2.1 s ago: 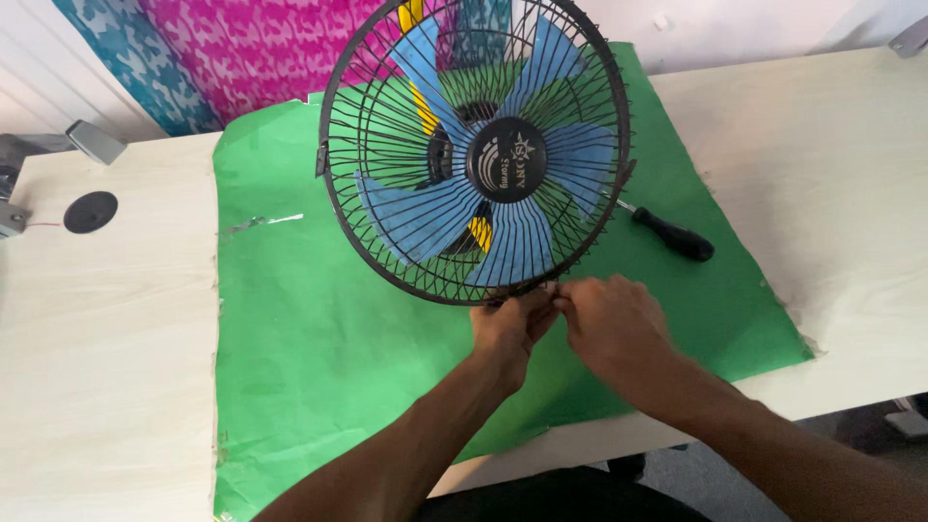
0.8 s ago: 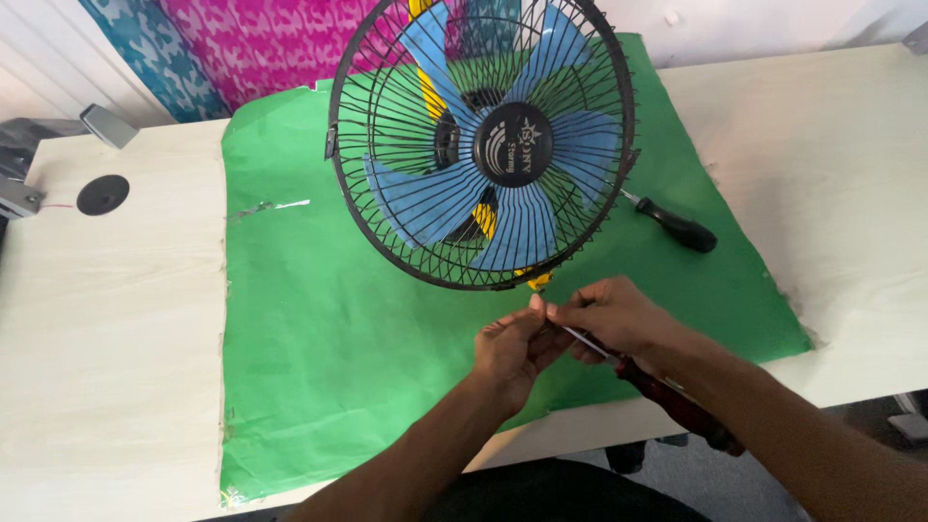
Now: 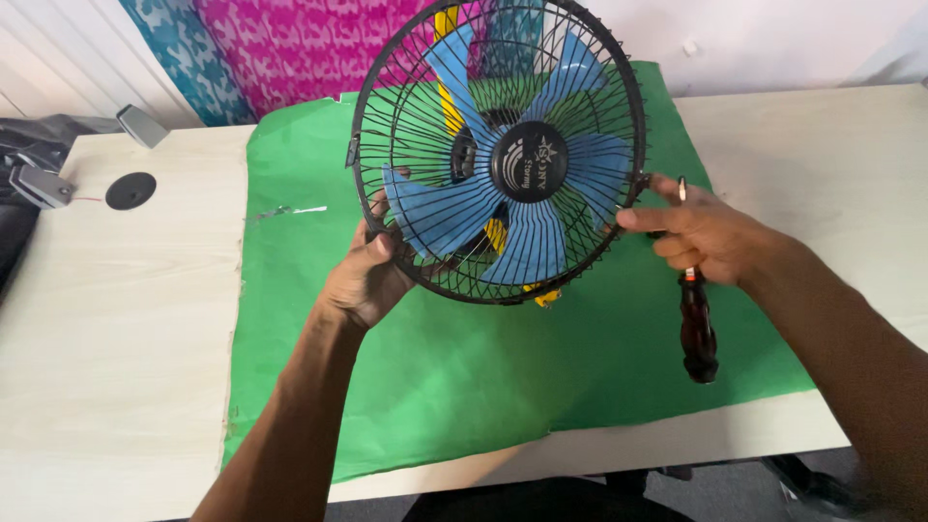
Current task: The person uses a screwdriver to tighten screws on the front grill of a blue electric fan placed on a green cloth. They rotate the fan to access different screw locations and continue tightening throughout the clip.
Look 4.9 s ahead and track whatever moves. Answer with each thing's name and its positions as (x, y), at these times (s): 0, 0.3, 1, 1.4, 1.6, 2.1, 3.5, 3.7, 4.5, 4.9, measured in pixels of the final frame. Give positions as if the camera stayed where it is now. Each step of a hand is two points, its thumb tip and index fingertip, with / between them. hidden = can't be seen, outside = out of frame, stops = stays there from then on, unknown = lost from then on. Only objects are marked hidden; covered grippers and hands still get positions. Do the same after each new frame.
blue-bladed electric fan with black grill: (503, 155) (500, 151) (494, 128) (492, 151) (491, 147) (491, 145) (497, 143) stops
red-handled screwdriver: (693, 297) (629, 296) (622, 284) (631, 288) (637, 291) (650, 331) (594, 322) (580, 317) (658, 397) (647, 391)
left hand: (388, 239)/(408, 180) (416, 233)/(416, 171) (411, 206)/(410, 153) (406, 221)/(403, 174) (403, 218)/(404, 179) (447, 299)/(458, 297) (521, 291)/(528, 289) (526, 282)/(531, 285) (532, 282)/(538, 283) (536, 281)/(538, 286)
right hand: (633, 218)/(636, 197) (616, 209)/(638, 220) (612, 189)/(636, 201) (614, 205)/(631, 214) (615, 216)/(626, 213) (575, 302)/(576, 286) (585, 328)/(576, 320) (574, 326)/(574, 320) (585, 323)/(572, 328) (567, 311)/(568, 320)

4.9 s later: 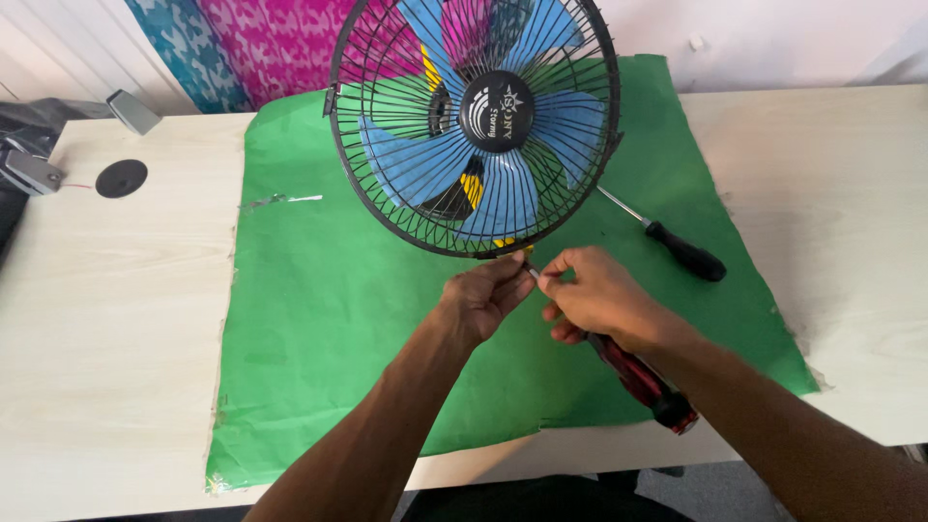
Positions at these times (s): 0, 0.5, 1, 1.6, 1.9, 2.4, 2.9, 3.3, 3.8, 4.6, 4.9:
red-handled screwdriver: (618, 357) (605, 342) (608, 355) (608, 360) (601, 353) (594, 362) (600, 353) (603, 356) (596, 348) (605, 346) (607, 351)
left hand: (516, 255)/(519, 261) (520, 255)/(528, 258) (529, 263)/(541, 277) (531, 255)/(531, 270) stops

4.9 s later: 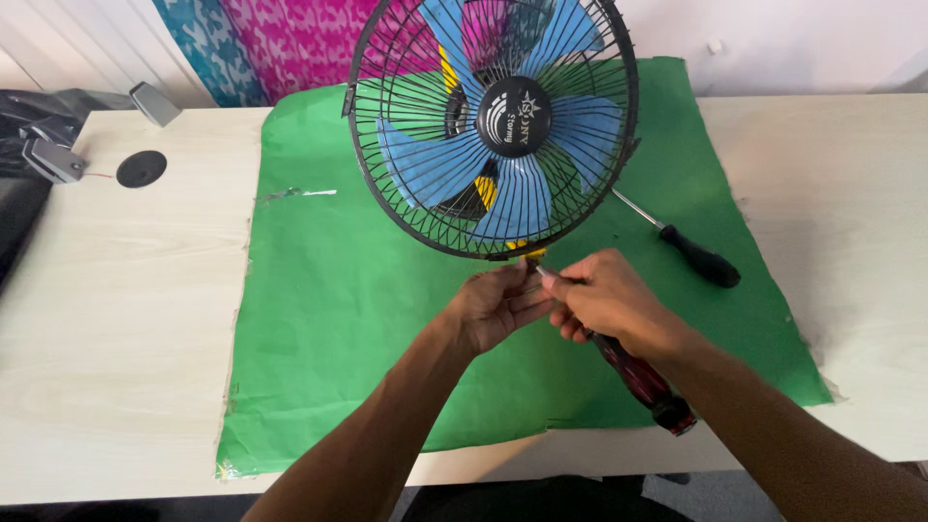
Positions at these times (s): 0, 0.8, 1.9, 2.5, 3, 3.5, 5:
red-handled screwdriver: (618, 355) (619, 343) (625, 390) (605, 352) (624, 385) (608, 361) (603, 345)
left hand: (517, 259)/(538, 267) (538, 260)/(547, 271) (543, 256)/(538, 266) (534, 257)/(538, 268) (537, 254)/(542, 267) (542, 253)/(537, 264) (524, 249)/(524, 248)
right hand: (544, 278)/(551, 306) (550, 271)/(538, 293) (546, 300)/(567, 307) (549, 279)/(541, 309) (544, 284)/(553, 288) (542, 292)/(552, 305) (549, 282)/(542, 305)

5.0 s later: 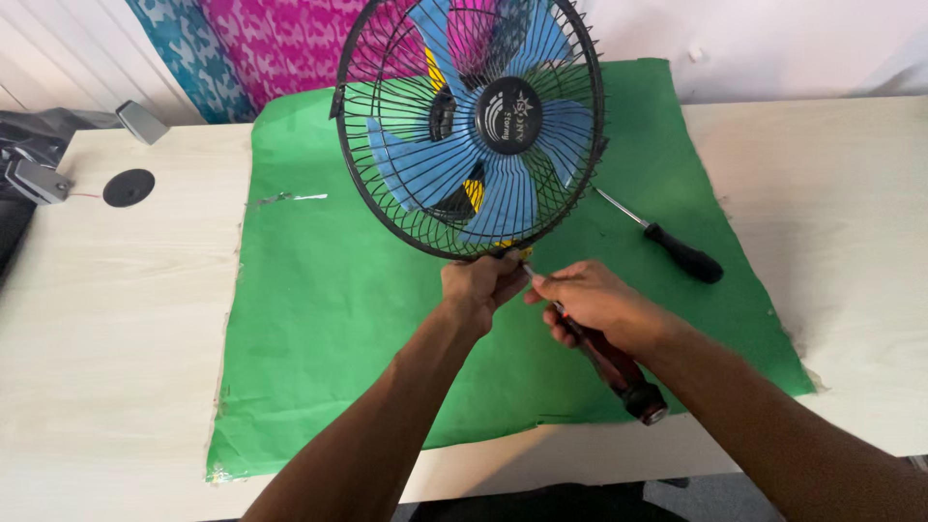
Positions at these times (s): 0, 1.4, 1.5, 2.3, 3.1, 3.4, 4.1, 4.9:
red-handled screwdriver: (593, 344) (583, 347) (576, 351) (580, 354) (586, 361) (597, 377) (580, 339) (587, 331)
left hand: (513, 252)/(513, 251) (525, 261)/(534, 260) (528, 262)/(534, 262) (528, 259)/(532, 264) (528, 267)/(532, 271) (526, 262)/(528, 268) (512, 242)/(517, 244) (512, 249)/(515, 250)
right hand: (538, 283)/(532, 306) (535, 272)/(532, 292) (532, 279)/(530, 295) (526, 302)/(533, 309) (534, 297)/(533, 314) (536, 310)/(549, 304) (543, 278)/(528, 288) (545, 277)/(538, 288)

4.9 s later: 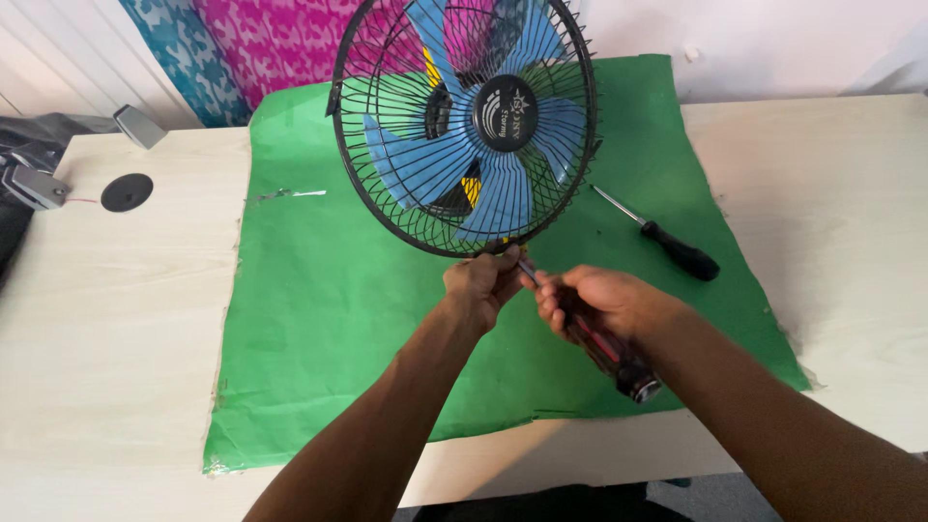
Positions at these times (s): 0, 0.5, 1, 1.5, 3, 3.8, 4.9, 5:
red-handled screwdriver: (587, 331) (599, 351) (603, 359) (601, 344) (609, 375) (611, 357) (595, 349) (594, 356)
left hand: (512, 248)/(515, 250) (518, 255)/(520, 257) (528, 269)/(534, 266) (523, 265)/(529, 261) (524, 263)/(520, 252) (522, 259)/(520, 250) (522, 255)/(511, 259) (525, 257)/(511, 255)
right hand: (545, 276)/(538, 287) (529, 285)/(534, 306) (532, 286)/(538, 304) (537, 279)/(528, 301) (536, 288)/(549, 299) (540, 299)/(546, 293) (528, 285)/(532, 298) (524, 294)/(537, 297)

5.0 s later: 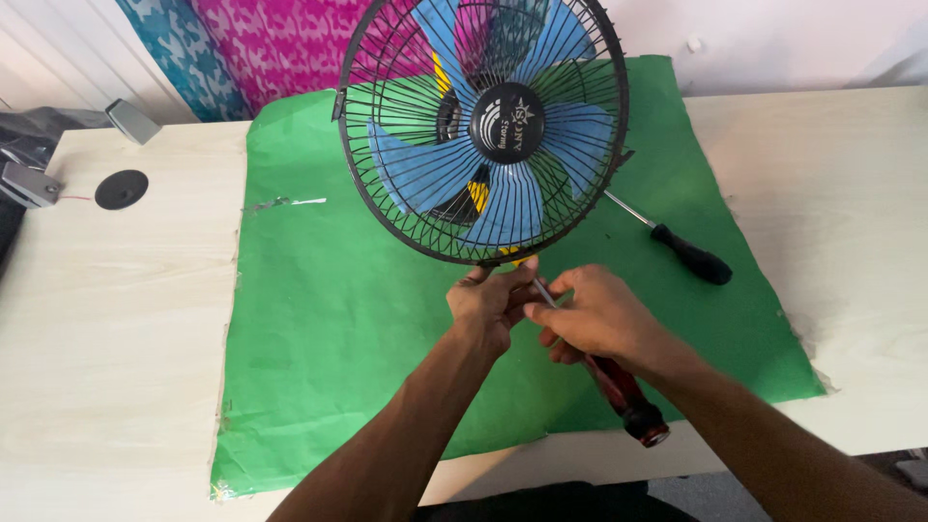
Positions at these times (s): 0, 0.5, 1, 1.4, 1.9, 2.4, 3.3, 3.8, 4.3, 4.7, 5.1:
red-handled screwdriver: (603, 367) (597, 355) (603, 348) (616, 366) (610, 364) (613, 339) (603, 348) (601, 363) (629, 355) (622, 353) (616, 331)
left hand: (531, 264)/(516, 261) (527, 265)/(511, 258) (529, 262)/(520, 258) (532, 265)/(535, 260) (532, 266)/(532, 260) (530, 264)/(526, 263) (530, 263)/(526, 259) (529, 263)/(526, 255) (526, 269)/(504, 256) (529, 262)/(519, 247) (530, 257)/(522, 251)
right hand: (531, 304)/(544, 306) (541, 287)/(533, 308) (547, 288)/(543, 304) (550, 291)/(551, 308) (546, 294)/(545, 318) (551, 284)/(538, 307) (546, 278)/(544, 291) (537, 290)/(541, 306) (570, 292)/(565, 305) (553, 283)/(554, 307) (547, 272)/(540, 285)

